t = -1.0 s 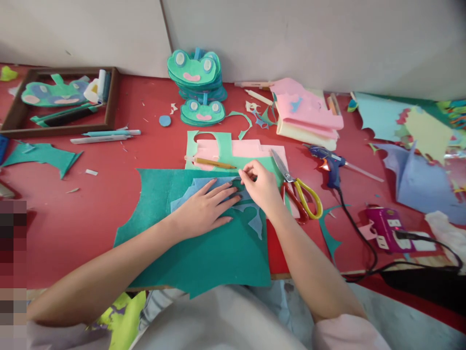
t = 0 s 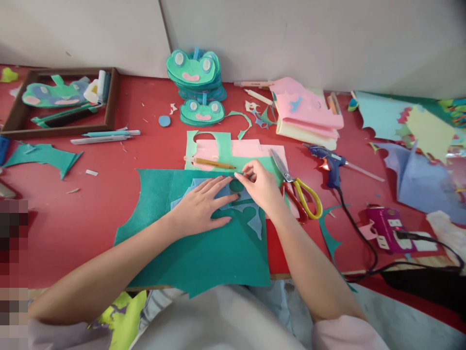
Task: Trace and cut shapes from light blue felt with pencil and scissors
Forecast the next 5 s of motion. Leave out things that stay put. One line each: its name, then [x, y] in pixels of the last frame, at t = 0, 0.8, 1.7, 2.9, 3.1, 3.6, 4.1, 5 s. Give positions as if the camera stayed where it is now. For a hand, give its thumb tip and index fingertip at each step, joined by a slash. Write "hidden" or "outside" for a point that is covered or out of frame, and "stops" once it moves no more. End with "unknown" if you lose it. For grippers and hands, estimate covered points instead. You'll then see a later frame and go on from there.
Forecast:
light blue felt piece with round hole: [227, 191] [229, 192] [230, 194] [224, 191] [221, 192] [213, 197] [215, 191] [216, 187]
yellow pencil with clear cap: [211, 162] [211, 162] [212, 134] [275, 167] [291, 166] [251, 184] [242, 187] [248, 191]
left hand: [229, 217]/[238, 198] [230, 219]/[239, 196] [231, 221]/[239, 196] [212, 193]/[220, 188] [209, 189]/[224, 184] [204, 188]/[216, 190] [197, 184]/[217, 188] [218, 215]/[227, 188]
right hand: [236, 175]/[242, 173] [238, 173]/[242, 175] [219, 157]/[222, 156] [261, 143]/[251, 147] [276, 140]/[264, 147] [224, 183]/[232, 178] [224, 180]/[230, 180] [228, 193]/[232, 186]

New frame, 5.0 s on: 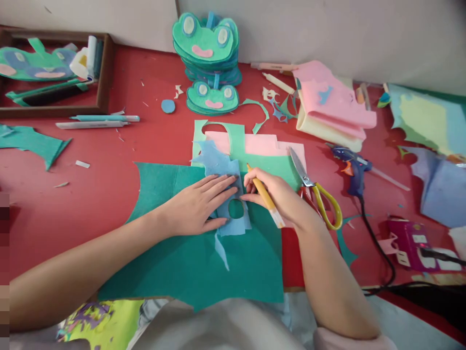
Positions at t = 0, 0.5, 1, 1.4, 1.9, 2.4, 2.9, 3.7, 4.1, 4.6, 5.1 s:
yellow pencil with clear cap: [266, 197] [267, 198] [274, 203] [263, 208] [271, 204] [266, 207] [271, 204] [263, 204] [262, 205] stops
left hand: [227, 221]/[239, 191] [227, 229]/[249, 205] [229, 230]/[240, 193] [229, 230]/[242, 193] [229, 230]/[240, 195] [230, 230]/[237, 202] [226, 229]/[244, 214] [227, 229]/[245, 213] [227, 229]/[246, 212] [228, 228]/[249, 205] [234, 216]/[240, 192]
right hand: [242, 197]/[246, 189] [244, 199]/[247, 191] [245, 214]/[252, 198] [240, 218]/[247, 199] [242, 206]/[251, 197] [242, 207]/[250, 198] [245, 201]/[251, 197] [247, 200]/[254, 195] [245, 199]/[251, 196] [244, 201]/[249, 194] [239, 217]/[246, 195]

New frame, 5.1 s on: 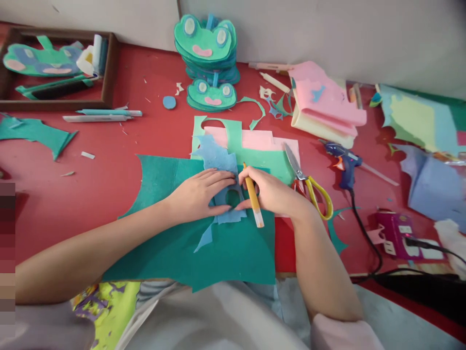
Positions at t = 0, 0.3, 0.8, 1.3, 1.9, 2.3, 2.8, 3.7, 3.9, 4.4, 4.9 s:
yellow pencil with clear cap: [253, 196] [254, 196] [267, 165] [263, 165] [255, 166] [274, 157] [262, 155] [264, 156] [272, 154] [264, 160] [256, 163]
left hand: [230, 205]/[236, 183] [230, 210]/[235, 179] [231, 210]/[234, 180] [215, 208]/[221, 183] [213, 215]/[225, 188] [213, 214]/[225, 188] [212, 214]/[225, 187] [212, 221]/[225, 189] stops
right hand: [235, 206]/[242, 186] [236, 203]/[244, 185] [251, 144]/[235, 151] [249, 146]/[231, 152] [233, 155]/[231, 157] [262, 141]/[255, 144] [245, 144]/[240, 155] [236, 148]/[243, 160] [250, 142]/[253, 150] [241, 145]/[241, 158] [229, 155]/[238, 166]

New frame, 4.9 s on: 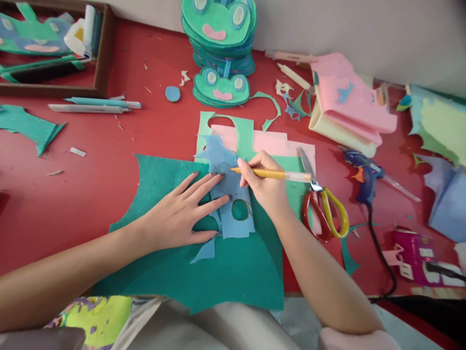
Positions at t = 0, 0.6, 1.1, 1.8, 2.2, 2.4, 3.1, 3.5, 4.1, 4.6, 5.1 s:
right hand: [240, 161]/[249, 174] [237, 165]/[245, 175] [235, 166]/[244, 177] [234, 167]/[246, 180] [247, 158]/[254, 175] [241, 161]/[248, 176] [241, 161]/[248, 176] [249, 157]/[255, 174] stops

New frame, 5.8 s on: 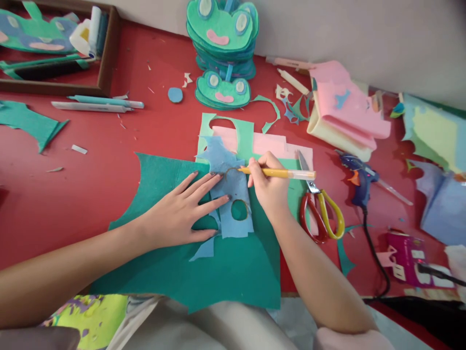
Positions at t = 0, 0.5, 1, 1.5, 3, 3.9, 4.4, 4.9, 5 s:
right hand: [251, 159]/[258, 176] [250, 162]/[259, 180] [251, 162]/[259, 179] [251, 164]/[261, 182] [240, 167]/[253, 183] [240, 166]/[252, 185] [243, 166]/[257, 184] [251, 164]/[261, 182] [252, 163]/[262, 182]

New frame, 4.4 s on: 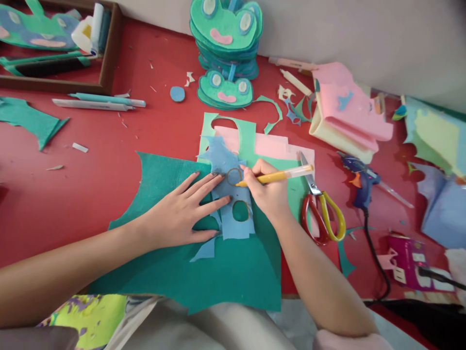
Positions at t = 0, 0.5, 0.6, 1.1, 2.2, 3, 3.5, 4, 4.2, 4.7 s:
yellow pencil with clear cap: [275, 177] [285, 174] [285, 174] [278, 176] [281, 177] [279, 175] [283, 175] [283, 175] [282, 175] [275, 177]
right hand: [245, 167]/[259, 185] [253, 165]/[263, 183] [254, 164]/[265, 183] [249, 166]/[259, 185] [252, 166]/[263, 185] [252, 165]/[263, 184] [255, 160]/[262, 180] [255, 158]/[261, 177] [255, 159]/[261, 178] [249, 162]/[255, 178]

